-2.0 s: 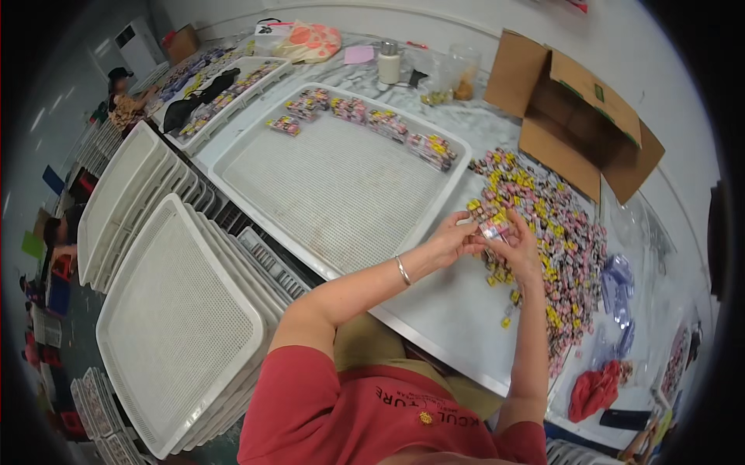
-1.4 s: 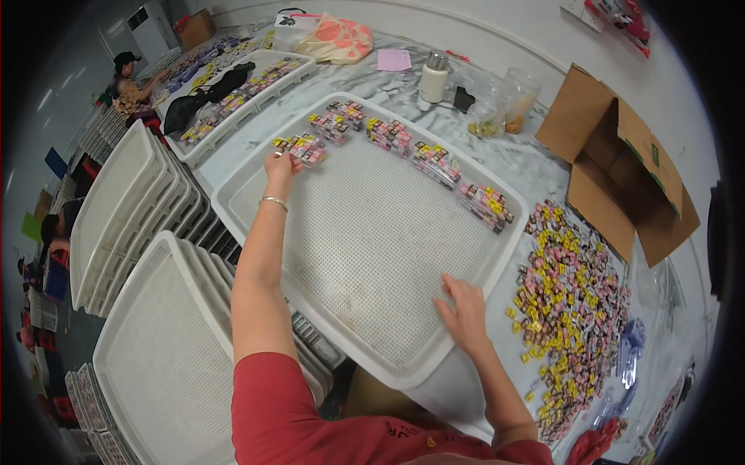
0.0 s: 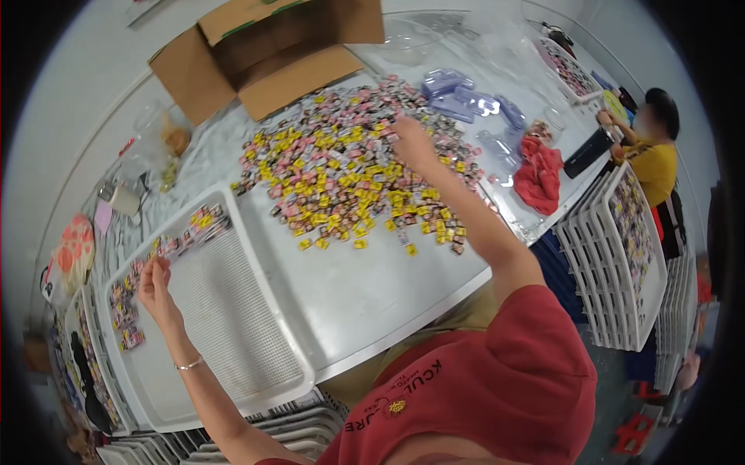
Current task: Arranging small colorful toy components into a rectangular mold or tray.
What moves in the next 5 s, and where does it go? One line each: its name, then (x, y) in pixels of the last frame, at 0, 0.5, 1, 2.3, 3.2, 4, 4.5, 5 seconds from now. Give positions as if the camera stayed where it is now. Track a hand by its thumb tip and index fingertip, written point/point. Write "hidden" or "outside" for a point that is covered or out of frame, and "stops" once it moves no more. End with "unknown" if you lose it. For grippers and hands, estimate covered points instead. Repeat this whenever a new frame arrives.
clear plastic blister tray: (498, 151) (494, 144) (497, 145) (374, 278) (379, 288) stops
small brown toy piece: hidden hidden hidden (335, 239) (369, 302) (377, 299) stops
small yellow toy piece: hidden hidden hidden (391, 245) (379, 302) stops
small pink toy piece: hidden hidden hidden hidden hidden (416, 169) (432, 183) (382, 287)
left hand: (153, 265)/(156, 256) (256, 249)/(258, 242) (318, 289)/(319, 282) (331, 233)/(323, 230) (361, 296)/(357, 288) (363, 288)/(360, 281) (356, 189)/(355, 185) (361, 190)/(361, 186)
right hand: (397, 138)/(392, 128) (490, 163)/(491, 159) (503, 147)/(506, 143) (376, 239)/(374, 234) (367, 286)/(367, 281) (411, 170)/(412, 163) (421, 180)/(420, 179) (376, 286)/(371, 283)

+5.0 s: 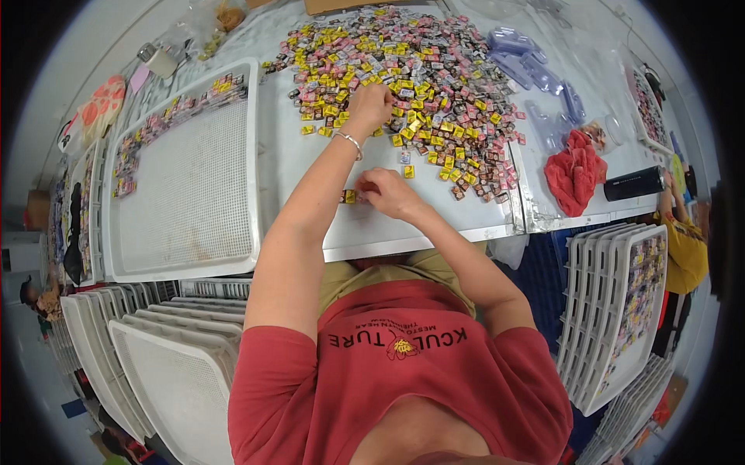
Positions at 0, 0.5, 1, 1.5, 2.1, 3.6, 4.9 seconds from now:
clear plastic blister tray: (368, 194) (368, 194) (368, 194) (368, 194) (375, 193) (353, 197) (354, 199)
small gray toy piece: hidden (380, 83) (352, 148) (338, 189) (371, 195) (357, 201) hidden
small black toy piece: hidden hidden (402, 143) (369, 189) (383, 176) (366, 199) (369, 190)
left hand: (388, 104)/(390, 101) (382, 90)/(379, 82) (353, 151)/(350, 144) (333, 183)/(333, 183) (369, 202)/(365, 184) (340, 207)/(328, 184) (367, 216)/(365, 196)
right hand: (362, 197)/(359, 192) (389, 173)/(384, 170) (404, 157)/(404, 148) (372, 188)/(375, 187) (381, 183)/(382, 178) (266, 454)/(90, 378) (376, 195)/(379, 188)

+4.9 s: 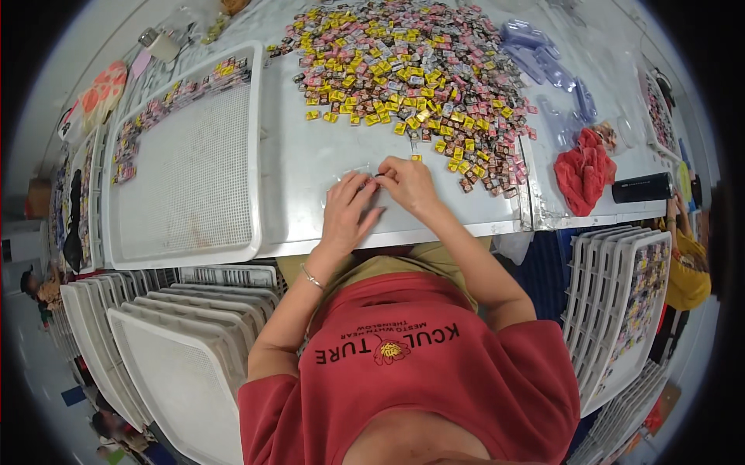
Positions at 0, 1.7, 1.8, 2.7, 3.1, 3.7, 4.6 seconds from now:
small yellow toy piece: (417, 159) (417, 159) (417, 159) (416, 160) (432, 161) (435, 157) (356, 175)
left hand: (372, 204)/(370, 184) (381, 224)/(376, 189) (381, 224)/(376, 189) (374, 204)/(372, 177) (404, 144)/(397, 136) (410, 138)/(408, 129) (347, 179)/(350, 167)
right hand: (381, 183)/(385, 176) (387, 181)/(392, 178) (388, 181)/(392, 178) (419, 161)/(419, 154) (427, 167)/(428, 159) (434, 158)/(430, 152) (360, 175)/(365, 172)

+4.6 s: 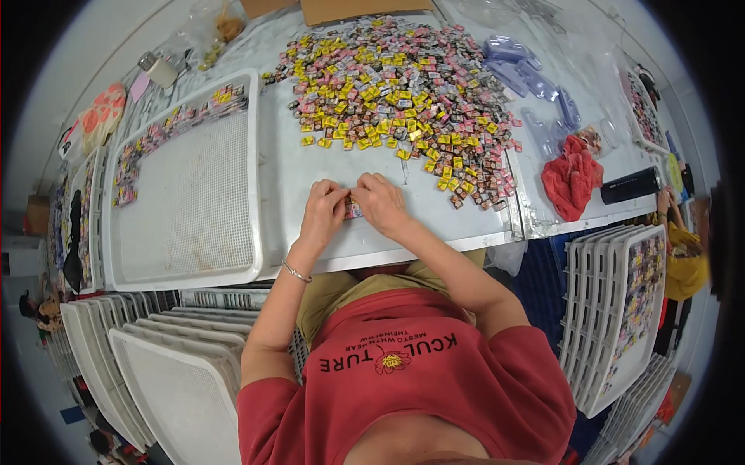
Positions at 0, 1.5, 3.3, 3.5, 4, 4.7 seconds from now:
clear plastic blister tray: (360, 206) (362, 199) (326, 139) (247, 122) (134, 223) (132, 193)
small brown toy piece: hidden hidden (290, 153) (217, 138) hidden hidden
small yellow toy piece: hidden hidden (304, 150) (228, 133) hidden hidden
small pink toy piece: hidden (360, 206) (318, 147) hidden hidden hidden
small gray toy piece: hidden (369, 203) (327, 145) hidden hidden hidden
left hand: (343, 201)/(345, 189) (360, 221)/(354, 193) (280, 140)/(294, 126) (236, 125)/(244, 115) (128, 223)/(132, 221) (117, 203)/(122, 212)
right hand: (355, 197)/(360, 194) (372, 179)/(367, 176) (357, 124)/(352, 119) (281, 100)/(279, 95) (246, 179)/(243, 176) (248, 186)/(246, 183)

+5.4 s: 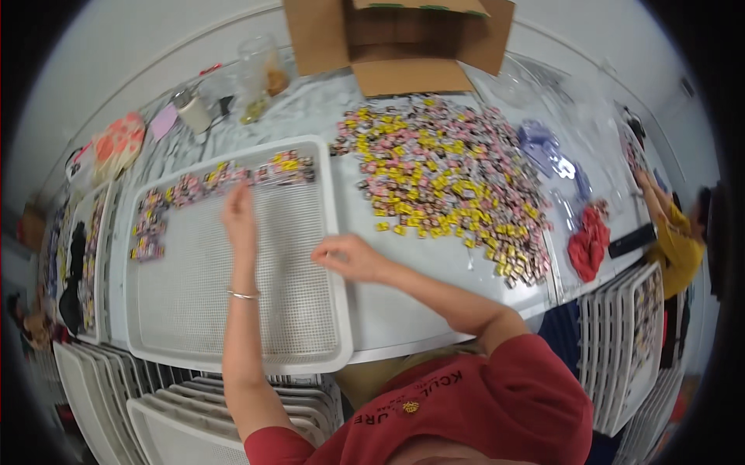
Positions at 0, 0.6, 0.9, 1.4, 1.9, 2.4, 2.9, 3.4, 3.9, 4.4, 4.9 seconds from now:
clear plastic blister tray: hidden (573, 212) (552, 201) (560, 200) (429, 278) (444, 280) (444, 280) (444, 280) (430, 282) (427, 273) (417, 276)
small brown toy piece: hidden hidden hidden hidden (413, 220) (400, 237) (406, 281) (411, 285) (408, 287) hidden hidden
small yellow toy piece: hidden hidden hidden hidden hidden hidden (432, 229) (447, 240) (422, 288) (428, 286) (428, 286)
left hand: (247, 190)/(247, 184) (375, 238)/(377, 233) (392, 270)/(394, 266) (393, 299)/(394, 292) (411, 226)/(410, 218) (404, 242)/(395, 232) (405, 286)/(407, 273) (412, 294)/(407, 276) (412, 296)/(409, 280) (413, 282)/(413, 272) (455, 199)/(453, 194)
right hand: (320, 260)/(318, 258) (552, 180)/(553, 172) (551, 210)/(554, 209) (555, 207)/(558, 210) (439, 290)/(437, 284) (423, 218)/(422, 211) (432, 237)/(426, 233) (437, 239)/(434, 232) (412, 278)/(413, 275) (482, 198)/(477, 194) (527, 203)/(525, 198)

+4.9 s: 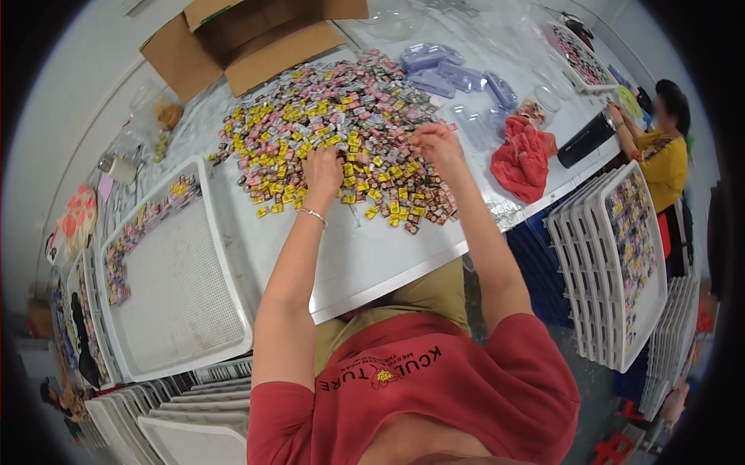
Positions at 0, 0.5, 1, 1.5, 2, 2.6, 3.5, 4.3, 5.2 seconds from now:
small pink toy piece: hidden (342, 163) (291, 213) (313, 238) (323, 250) (316, 250) (301, 238) (311, 225) (317, 240)
left hand: (339, 157)/(336, 153) (342, 167)/(337, 161) (284, 207)/(285, 201) (312, 237)/(311, 236) (331, 265)/(326, 251) (312, 257)/(314, 249) (290, 241)/(301, 225) (300, 229)/(307, 223) (302, 269)/(298, 259)
right hand: (420, 134)/(417, 130) (414, 133)/(410, 126) (344, 133)/(347, 127) (340, 128)/(344, 122) (343, 129)/(346, 126) (348, 186)/(346, 189) (347, 218)/(344, 212) (314, 219)/(311, 219) (316, 236)/(317, 232)

